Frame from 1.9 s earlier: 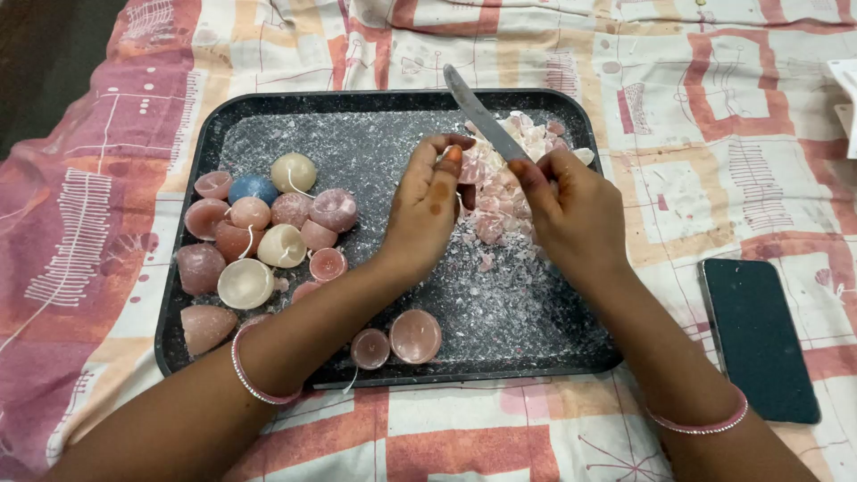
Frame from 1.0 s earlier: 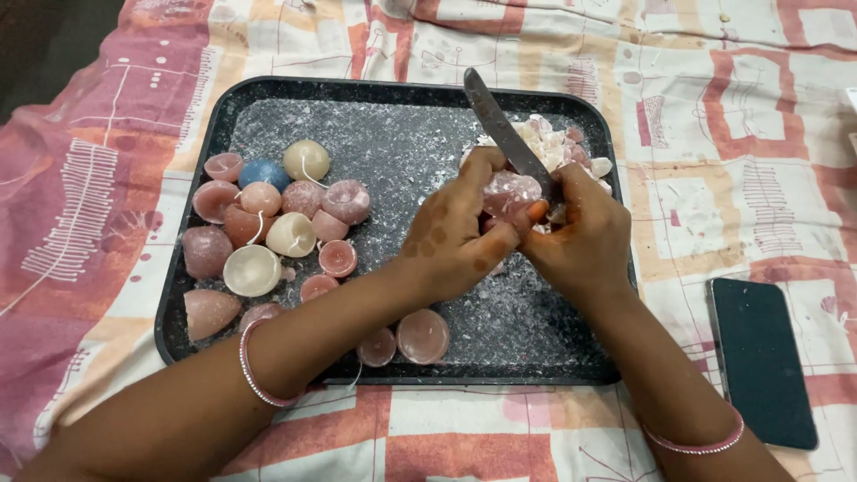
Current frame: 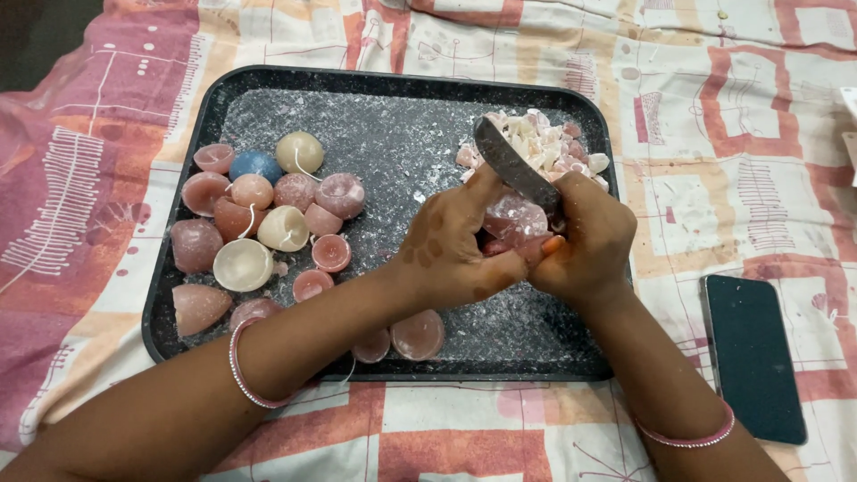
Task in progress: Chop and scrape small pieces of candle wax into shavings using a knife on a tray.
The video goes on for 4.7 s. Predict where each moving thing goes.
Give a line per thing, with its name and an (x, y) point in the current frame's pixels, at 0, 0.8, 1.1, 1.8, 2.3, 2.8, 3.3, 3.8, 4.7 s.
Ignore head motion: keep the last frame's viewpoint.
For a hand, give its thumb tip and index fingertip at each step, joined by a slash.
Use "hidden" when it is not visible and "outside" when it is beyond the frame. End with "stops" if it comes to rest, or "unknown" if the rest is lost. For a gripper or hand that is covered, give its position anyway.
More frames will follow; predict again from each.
knife with cream handle: (532, 185) (520, 197) (513, 186) (455, 179) (469, 204) (470, 204) (460, 207) (453, 210) (433, 181)
pink wax chunk: (516, 220) (519, 227) (513, 219) (477, 234) (468, 232) (456, 224) (451, 228) (454, 230) (459, 233)
left hand: (539, 252)/(535, 172) (545, 253)/(497, 253) (543, 237)/(534, 200) (496, 193)/(489, 191) (455, 170)/(494, 183) (452, 153)/(478, 159) (442, 151)/(464, 173) (428, 143)/(435, 193) (414, 128)/(432, 196)
right hand: (523, 215)/(545, 194) (511, 224)/(560, 229) (510, 226)/(550, 225) (460, 255)/(487, 221) (453, 251)/(484, 226) (473, 235)/(473, 213) (454, 244)/(471, 242) (453, 248)/(467, 226) (447, 251)/(472, 239)

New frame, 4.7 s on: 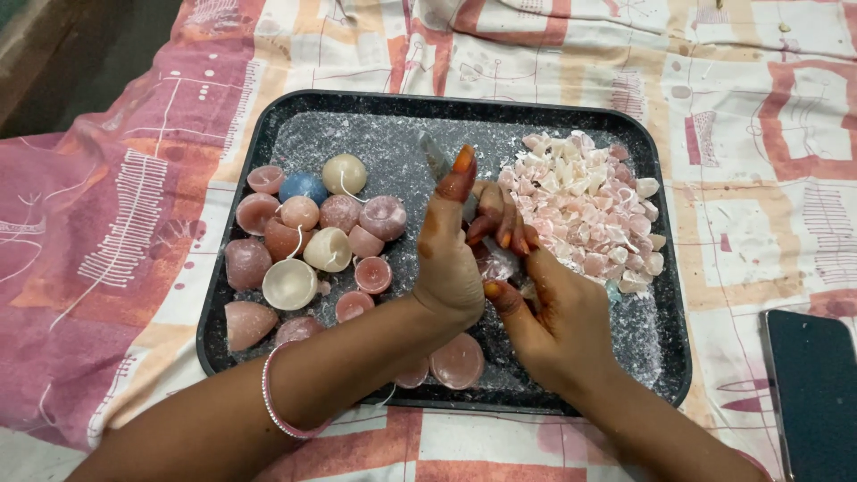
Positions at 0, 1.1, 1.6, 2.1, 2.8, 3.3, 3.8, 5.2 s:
knife with cream handle: (471, 209) (453, 176) (451, 166) (443, 165) (538, 178) (559, 181) (597, 165) (636, 146)
pink wax chunk: (498, 264) (498, 260) (498, 258) (494, 257) (535, 211) (527, 204) (551, 217) (505, 202)
left hand: (454, 159)/(471, 225) (473, 174)/(487, 232) (464, 165)/(471, 222) (471, 162)/(468, 220) (554, 220)/(546, 181) (495, 175)/(545, 178) (543, 196)/(577, 191) (500, 213)/(496, 200)
right hand: (485, 281)/(510, 267) (500, 280)/(511, 271) (496, 274)/(503, 268) (496, 269)/(500, 287) (547, 237)/(559, 233) (595, 205)/(548, 241) (567, 214)/(561, 212) (610, 198)/(615, 187)

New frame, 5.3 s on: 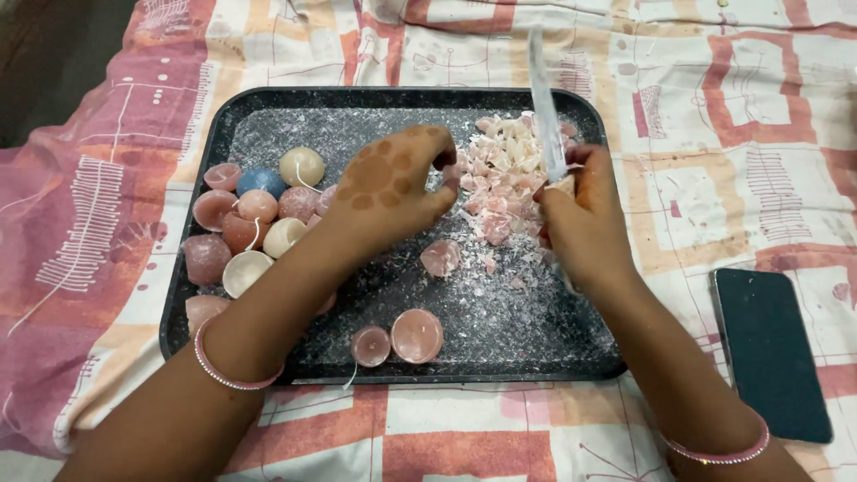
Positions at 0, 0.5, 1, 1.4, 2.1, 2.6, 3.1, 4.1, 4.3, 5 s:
knife with cream handle: (550, 142) (463, 201) (498, 202) (481, 199) (460, 210) (453, 206) (462, 214) (458, 221) (458, 222) (548, 172)
pink wax chunk: (450, 175) (379, 116) (389, 119) (422, 178) (418, 183) (430, 184) (430, 184) (430, 184) (430, 184) (466, 132)
left hand: (448, 185)/(444, 168) (392, 120)/(386, 107) (398, 117)/(389, 106) (433, 186)/(424, 171) (427, 199)/(414, 172) (488, 88)/(430, 90) (507, 119)/(440, 97) (487, 101)/(438, 100) (476, 100)/(428, 81) (477, 137)/(461, 123)
right hand: (545, 191)/(561, 159) (490, 241)/(489, 212) (517, 239)/(533, 229) (488, 236)/(508, 227) (479, 252)/(480, 221) (481, 263)/(479, 213) (479, 260)/(502, 263) (473, 256)/(495, 263) (474, 256)/(494, 262) (555, 207)/(572, 229)

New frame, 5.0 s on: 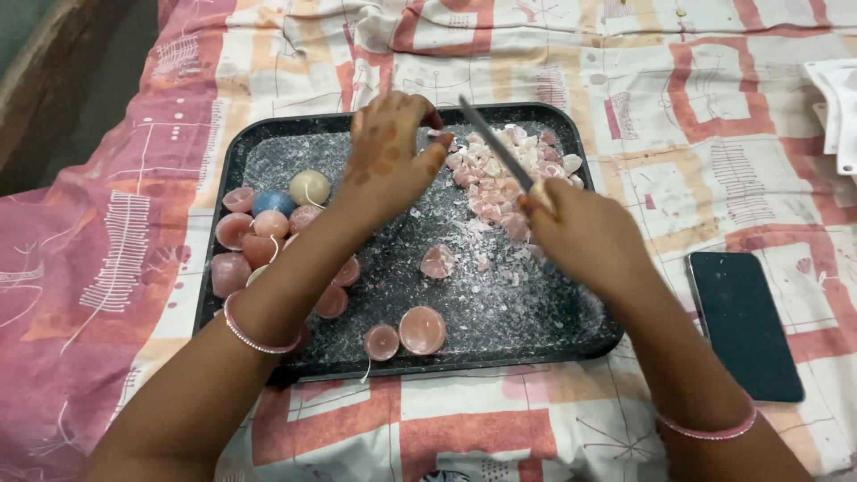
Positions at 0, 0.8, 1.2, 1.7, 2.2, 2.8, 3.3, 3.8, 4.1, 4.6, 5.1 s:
knife with cream handle: (516, 169) (516, 148) (471, 186) (460, 200) (460, 199) (448, 191) (448, 193) (450, 194) (453, 187) (449, 196) (447, 193)
pink wax chunk: (437, 138) (417, 161) (425, 172) (420, 181) stops
left hand: (450, 142)/(436, 130) (418, 154)/(404, 152) (429, 178)/(409, 180) (428, 184)/(416, 181) (424, 176)/(415, 172) (427, 179)/(418, 183) stops
right hand: (523, 199)/(542, 218) (518, 189)/(538, 182) (479, 220)/(504, 220) (474, 235)/(496, 234) (473, 232)/(495, 213) (471, 238)/(467, 192) (469, 239)/(475, 204) (472, 242)/(477, 206) (475, 235)/(483, 197) (470, 243)/(479, 207) (467, 240)/(475, 207)

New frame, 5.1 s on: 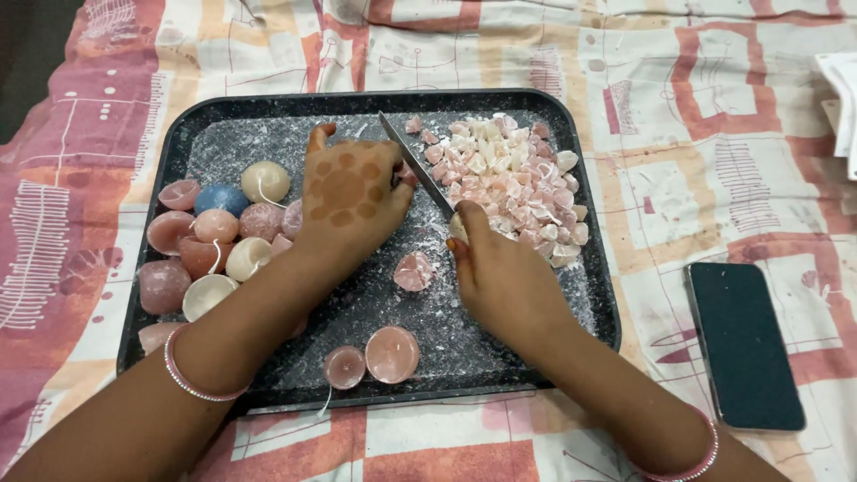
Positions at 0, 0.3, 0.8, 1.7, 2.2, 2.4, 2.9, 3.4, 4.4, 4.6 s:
knife with cream handle: (433, 191) (434, 188) (428, 194) (433, 201) (438, 204) (436, 203) (439, 203) (439, 199) (427, 210) (425, 212)
left hand: (411, 177)/(401, 178) (406, 184)/(396, 178) (441, 68)/outside (478, 69)/(414, 78) (461, 100)/(414, 94) (462, 103)/(415, 100) (472, 91)/(409, 109) (478, 107)/(411, 128) (471, 105)/(453, 116) (468, 114)/(434, 124)
right hand: (454, 245)/(464, 207) (457, 240)/(463, 202) (454, 253)/(465, 212) (453, 255)/(465, 225) (454, 250)/(483, 238) (454, 245)/(478, 247) (455, 244)/(477, 247) (459, 244)/(479, 246) (449, 254)/(472, 261) (450, 255)/(472, 261)

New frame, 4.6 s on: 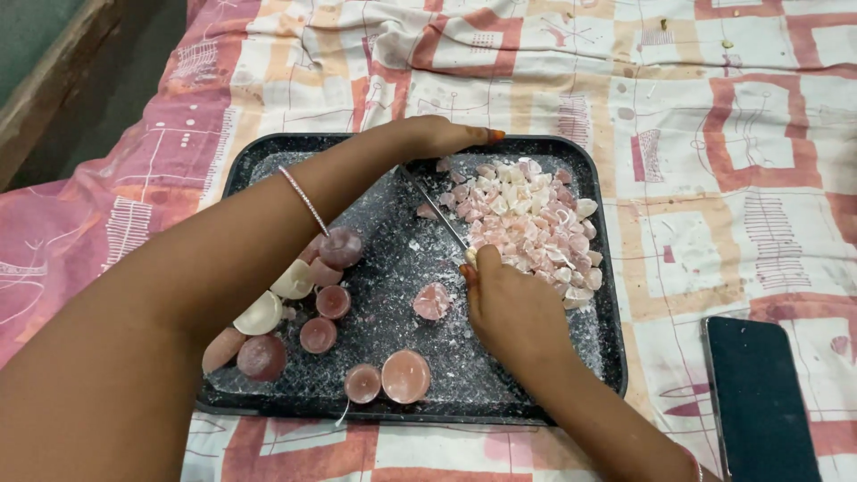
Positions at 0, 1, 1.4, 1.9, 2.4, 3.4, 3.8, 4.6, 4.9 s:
knife with cream handle: (449, 228) (452, 226) (455, 225) (457, 224) (457, 225) (425, 252) (510, 224) (531, 191) (487, 228)
pink wax chunk: (431, 301) (431, 301) (431, 301) (431, 301) (431, 301) (431, 301) (431, 301) (455, 252) (444, 232)
left hand: (498, 136)/(467, 142) (501, 136)/(495, 136) (503, 155)/(447, 141) (501, 156)/(451, 150) (502, 151)/(448, 157) (482, 118)/(491, 115) (480, 106)/(467, 106) (468, 266)/(455, 244) (435, 253)/(439, 207)
right hand: (469, 269)/(490, 276) (469, 268)/(489, 276) (473, 266)/(493, 273) (472, 263)/(494, 271) (475, 264)/(497, 270) (453, 285)/(475, 284) (531, 257)/(545, 275) (538, 238)/(557, 263) (503, 273)/(524, 272)

